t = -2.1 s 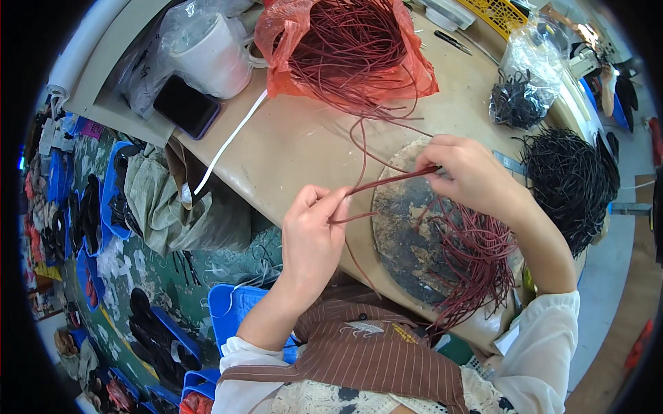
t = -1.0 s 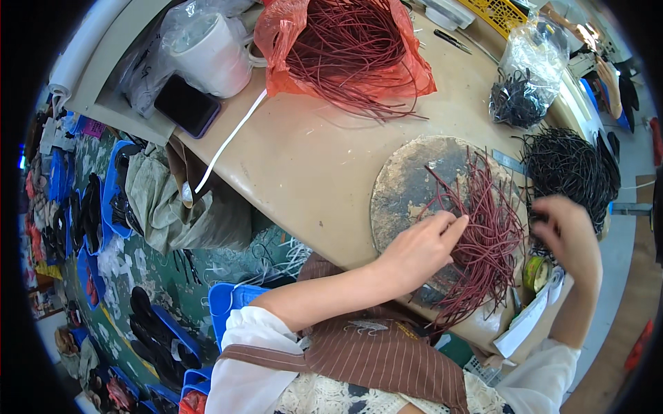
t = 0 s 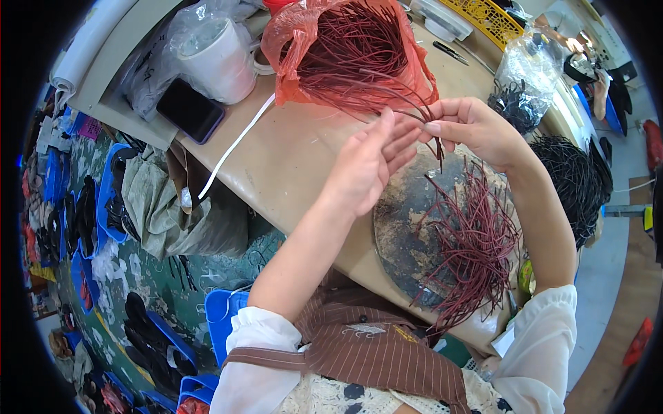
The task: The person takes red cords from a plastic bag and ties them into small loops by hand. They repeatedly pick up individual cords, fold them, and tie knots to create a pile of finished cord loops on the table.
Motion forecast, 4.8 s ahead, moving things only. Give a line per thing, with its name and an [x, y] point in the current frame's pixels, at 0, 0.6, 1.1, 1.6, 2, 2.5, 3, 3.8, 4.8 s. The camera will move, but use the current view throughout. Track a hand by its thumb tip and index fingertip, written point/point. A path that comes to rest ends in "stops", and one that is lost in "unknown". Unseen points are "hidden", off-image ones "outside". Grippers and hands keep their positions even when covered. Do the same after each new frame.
red plastic bag of cords: [348, 54] [348, 54] [348, 54] [348, 54] [348, 54] [348, 54] [348, 54] outside [402, 223]
small bunch of red cords: [412, 107] [523, 115] hidden hidden hidden hidden hidden hidden hidden
single red cord: hidden [353, 160] [332, 158] [282, 155] [258, 184] [306, 182] hidden hidden hidden
small bunch of red cords: hidden hidden hidden [375, 111] [367, 110] [409, 130] hidden hidden hidden
left hand: [387, 116]/[403, 115] [330, 101]/[339, 102] [320, 171]/[335, 155] [286, 172]/[294, 158] [261, 195]/[272, 184] [306, 190]/[325, 177] [495, 215]/[469, 140] unknown
right hand: [429, 127]/[424, 129] [563, 182]/[556, 180] [439, 147]/[437, 134] [401, 118]/[401, 112] [378, 118]/[381, 111] [463, 164]/[458, 157] [536, 272]/[541, 249] unknown

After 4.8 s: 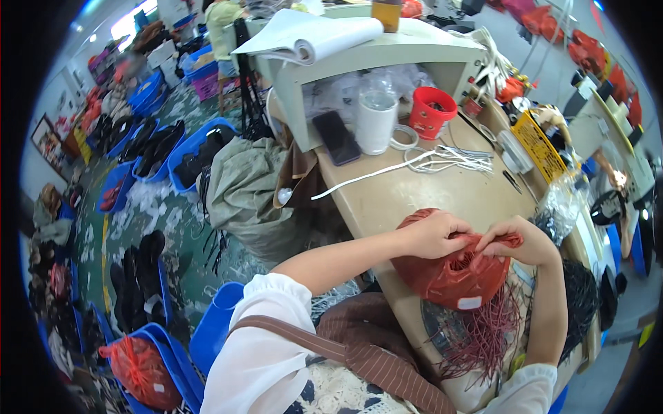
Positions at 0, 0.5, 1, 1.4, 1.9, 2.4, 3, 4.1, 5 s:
red plastic bag of cords: [453, 265] [436, 258] [377, 269] [123, 351] [138, 362] [140, 370] stops
pile of red cords: [487, 331] [487, 331] [487, 331] [487, 331] [487, 331] [487, 331] [487, 331] [497, 265] [490, 239]
left hand: [469, 244]/[473, 239] [436, 204]/[427, 206] [370, 247]/[367, 245] [116, 342]/[117, 344] [144, 356]/[138, 366] [207, 263]/[181, 251] [427, 348]/[442, 302] [485, 332]/[497, 306] [448, 287]/[462, 273]
right hand: [489, 245]/[486, 241] [489, 247]/[487, 241] [491, 214]/[480, 207] [480, 201]/[472, 200] [531, 247]/[524, 248] [563, 340]/[562, 332] [496, 378]/[520, 365] [514, 288]/[520, 268] [483, 272]/[485, 266]

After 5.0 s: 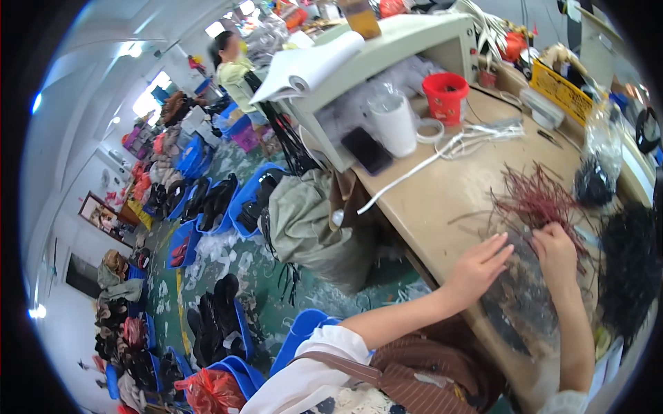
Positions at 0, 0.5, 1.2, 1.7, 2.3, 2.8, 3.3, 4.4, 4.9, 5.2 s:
single red cord: hidden [544, 264] [511, 277] [509, 274] [490, 260] [511, 311] [510, 344] [498, 304] [499, 310] [501, 310]
left hand: [502, 267]/[511, 247] [530, 260]/[537, 251] [497, 258]/[508, 261] [500, 273]/[510, 271] [491, 266]/[499, 267] [505, 312]/[513, 316] [500, 346]/[514, 287] [489, 296]/[499, 301] [492, 303]/[503, 305] [491, 302]/[504, 307]
right hand: [537, 241]/[537, 234] [551, 270]/[549, 260] [519, 265]/[516, 258] [519, 272]/[517, 268] [501, 312]/[502, 298] [520, 315]/[522, 307] [530, 313]/[531, 306] [498, 316]/[505, 318] [503, 322]/[511, 322] [502, 322]/[511, 322]

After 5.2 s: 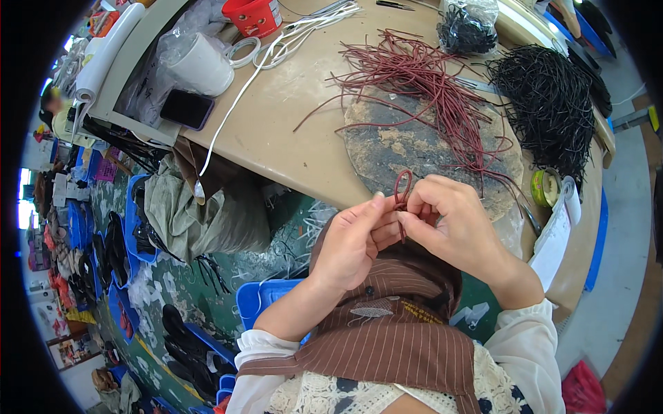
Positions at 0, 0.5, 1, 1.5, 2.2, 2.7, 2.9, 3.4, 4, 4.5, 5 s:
single red cord: [401, 204] [407, 208] [411, 205] [409, 197] [407, 194] [412, 205] [426, 238] [432, 202] [437, 208] [436, 211] [441, 206]
left hand: [383, 199]/[405, 197] [391, 208]/[411, 200] [390, 195]/[418, 193] [388, 183]/[399, 174] [397, 188]/[403, 176] [391, 196]/[404, 194] [395, 217]/[418, 228] [426, 199]/[428, 204] [430, 205]/[431, 208] [432, 208]/[431, 214] [421, 215]/[428, 210]
right hand: [410, 218]/[422, 214] [414, 226]/[431, 215] [413, 217]/[430, 201] [421, 212]/[418, 205] [425, 208]/[422, 205] [433, 208]/[426, 215] [443, 220]/[436, 221] [455, 187]/[437, 179] [461, 195]/[447, 197] [448, 201]/[439, 202] [464, 195]/[451, 198]

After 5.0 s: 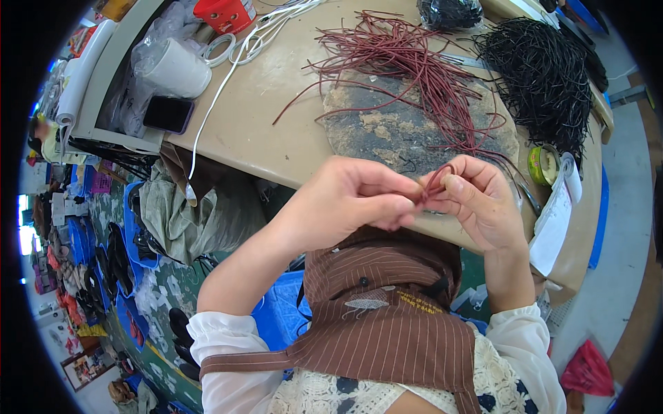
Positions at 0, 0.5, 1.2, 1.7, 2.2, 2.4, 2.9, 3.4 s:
single red cord: [425, 195] [411, 207] [389, 180] [260, 111] stops
single red cord: hidden hidden hidden [378, 96] [403, 169] [411, 177] [391, 171] [388, 163]
left hand: [406, 204]/[414, 198] [377, 172]/[399, 195] [363, 176]/[372, 178] [361, 143]/[368, 118] [365, 184]/[374, 180] [369, 191]/[376, 186] [381, 169]/[399, 173] [385, 165]/[397, 163]
right hand: [452, 179]/[438, 184] [438, 181]/[425, 182] [414, 174]/[402, 169] [399, 123]/[395, 119] [416, 179]/[397, 184] [415, 187]/[408, 180] [403, 165]/[394, 154] [392, 165]/[390, 128]

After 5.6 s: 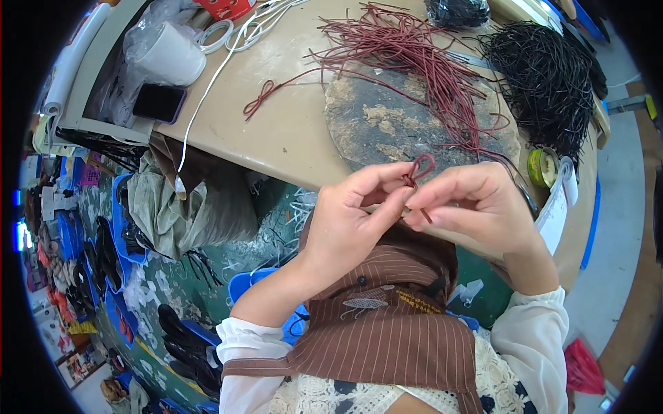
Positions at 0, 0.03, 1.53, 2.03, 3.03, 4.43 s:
single red cord: [411, 181] [410, 180] [416, 185] [413, 182] [435, 203] [433, 201]
left hand: [404, 195]/[408, 166] [403, 192]/[407, 167] [399, 169]/[411, 177] [394, 162]/[397, 170] [432, 195]/[435, 202] [435, 194]/[435, 201]
right hand: [431, 225]/[415, 199] [426, 218]/[414, 196] [417, 202]/[430, 187] [426, 198]/[419, 195] [460, 163]/[442, 165] [453, 190]/[443, 185]

